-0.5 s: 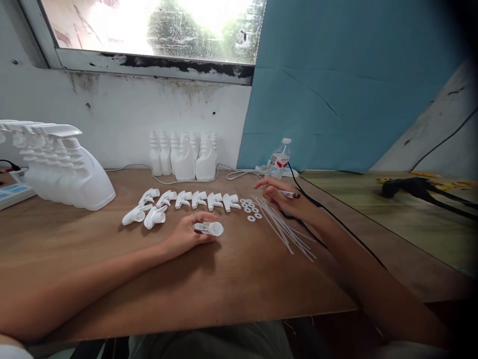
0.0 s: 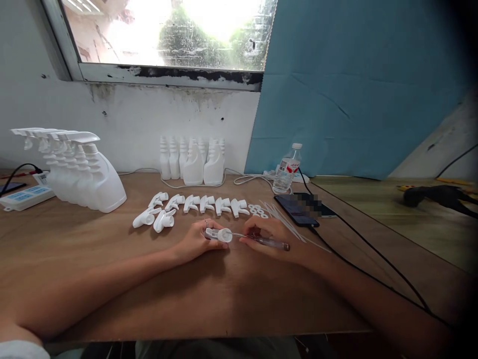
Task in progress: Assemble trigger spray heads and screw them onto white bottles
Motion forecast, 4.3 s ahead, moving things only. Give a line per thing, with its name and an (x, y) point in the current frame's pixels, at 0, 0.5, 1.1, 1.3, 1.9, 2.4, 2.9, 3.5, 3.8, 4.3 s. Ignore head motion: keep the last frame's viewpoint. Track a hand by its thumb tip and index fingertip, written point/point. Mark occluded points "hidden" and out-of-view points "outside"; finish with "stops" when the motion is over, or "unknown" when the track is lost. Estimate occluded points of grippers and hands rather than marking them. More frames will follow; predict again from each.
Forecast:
white trigger spray head: (220, 235) (220, 238) (224, 243) (225, 247) (226, 245) stops
small clear-handled screwdriver: (264, 241) (263, 245) (265, 232) (263, 231) (268, 235) (284, 204) (278, 206) stops
small white gasket ring: (226, 235) (226, 238) (230, 244) (232, 249) (233, 244) (268, 224) (265, 228) (264, 224) (264, 229) (266, 231)
left hand: (230, 246)/(224, 235) (229, 249)/(225, 237) (232, 257)/(229, 243) (231, 262)/(231, 247) (232, 259)/(228, 245) stops
right hand: (245, 240)/(248, 240) (243, 243)/(248, 249) (247, 234)/(255, 235) (245, 231)/(246, 235) (238, 240)/(248, 238) (265, 217)/(273, 216) (263, 224)/(270, 221) (263, 220)/(269, 218) (262, 224)/(271, 221) (261, 220)/(271, 218)

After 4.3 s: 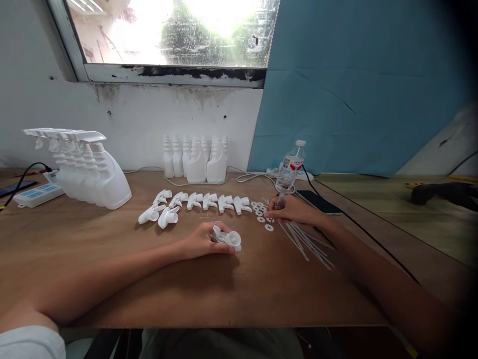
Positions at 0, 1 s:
white trigger spray head: (229, 238) (188, 225)
left hand: (234, 252)/(230, 240) (197, 226)/(187, 220)

